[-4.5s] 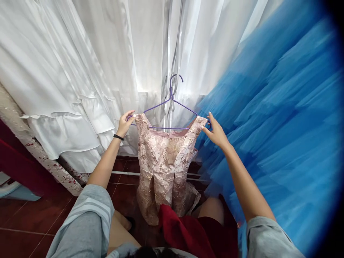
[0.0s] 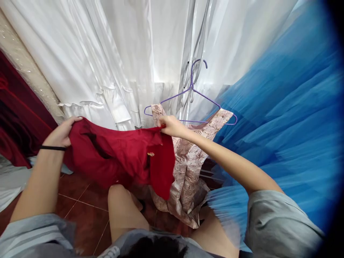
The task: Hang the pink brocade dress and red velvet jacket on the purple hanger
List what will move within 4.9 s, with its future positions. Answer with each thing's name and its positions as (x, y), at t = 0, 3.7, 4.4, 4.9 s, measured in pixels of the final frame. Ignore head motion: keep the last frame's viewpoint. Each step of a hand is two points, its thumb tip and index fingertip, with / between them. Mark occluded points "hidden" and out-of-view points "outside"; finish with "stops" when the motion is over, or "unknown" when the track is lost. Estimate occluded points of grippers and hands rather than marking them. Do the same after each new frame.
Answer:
red velvet jacket: (124, 154) (190, 114) (189, 117) (188, 122)
left hand: (86, 115)/(87, 120) (158, 104)/(154, 107) (147, 108)/(144, 104) (181, 118)/(177, 110)
right hand: (163, 129)/(159, 127) (246, 96)/(243, 100) (208, 130)/(208, 126) (184, 132)/(186, 123)

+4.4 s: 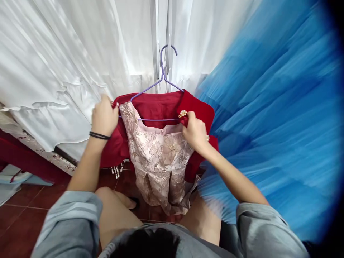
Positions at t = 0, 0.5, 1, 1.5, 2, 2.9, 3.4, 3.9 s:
red velvet jacket: (164, 111) (165, 116) (165, 123) (168, 128) (172, 128) (172, 125) (167, 128) (164, 129)
left hand: (116, 106)/(113, 101) (158, 113)/(153, 105) (141, 88)/(144, 89) (137, 91)/(139, 93) (149, 117)/(149, 119) (136, 112)/(137, 95) (144, 109)/(147, 103) (142, 95)/(143, 95)
right hand: (184, 123)/(185, 118) (162, 127)/(164, 118) (183, 83)/(180, 86) (180, 81)/(179, 87) (173, 115)/(177, 113) unknown

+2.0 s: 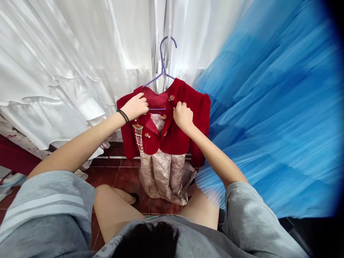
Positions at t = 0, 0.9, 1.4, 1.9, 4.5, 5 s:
pink brocade dress: (163, 171) (163, 171) (163, 171) (163, 171) (163, 171) (160, 159)
red velvet jacket: (172, 123) (171, 121) (166, 123) (163, 124) hidden hidden
left hand: (148, 112)/(148, 114) (135, 108)/(135, 90) (143, 104)/(146, 98) (142, 90)/(142, 90) unknown

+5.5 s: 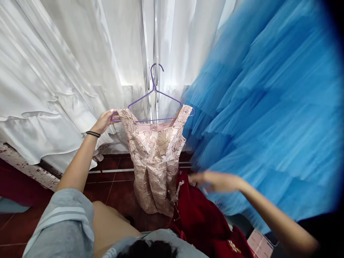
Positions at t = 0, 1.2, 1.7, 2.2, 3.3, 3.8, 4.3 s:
pink brocade dress: (156, 161) (152, 181) (153, 184) (153, 187) (147, 161) (161, 158) (161, 157)
left hand: (114, 109)/(121, 111) (136, 160)/(135, 160) unknown

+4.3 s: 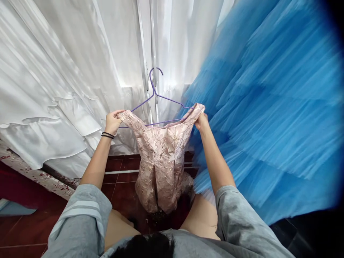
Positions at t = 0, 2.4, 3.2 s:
pink brocade dress: (161, 161) (165, 217) (165, 217)
red velvet jacket: (182, 209) hidden (165, 169)
left hand: (127, 117)/(125, 111) (125, 157)/(125, 135) (164, 151)/(161, 146)

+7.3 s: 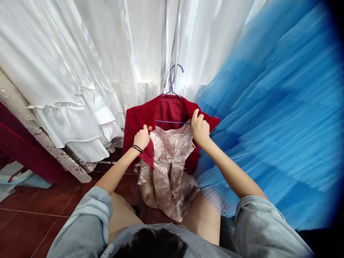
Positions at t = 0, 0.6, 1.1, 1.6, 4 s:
red velvet jacket: (167, 118) (170, 120) (168, 120) (160, 122) (171, 132)
left hand: (149, 134)/(147, 131) (164, 129)/(161, 132) (137, 105)/(136, 111) (140, 105)/(139, 106) (148, 102)/(147, 105)
right hand: (198, 119)/(198, 110) (182, 132)/(183, 121) (209, 112)/(207, 120) (203, 123)/(203, 127) (193, 106)/(191, 106)

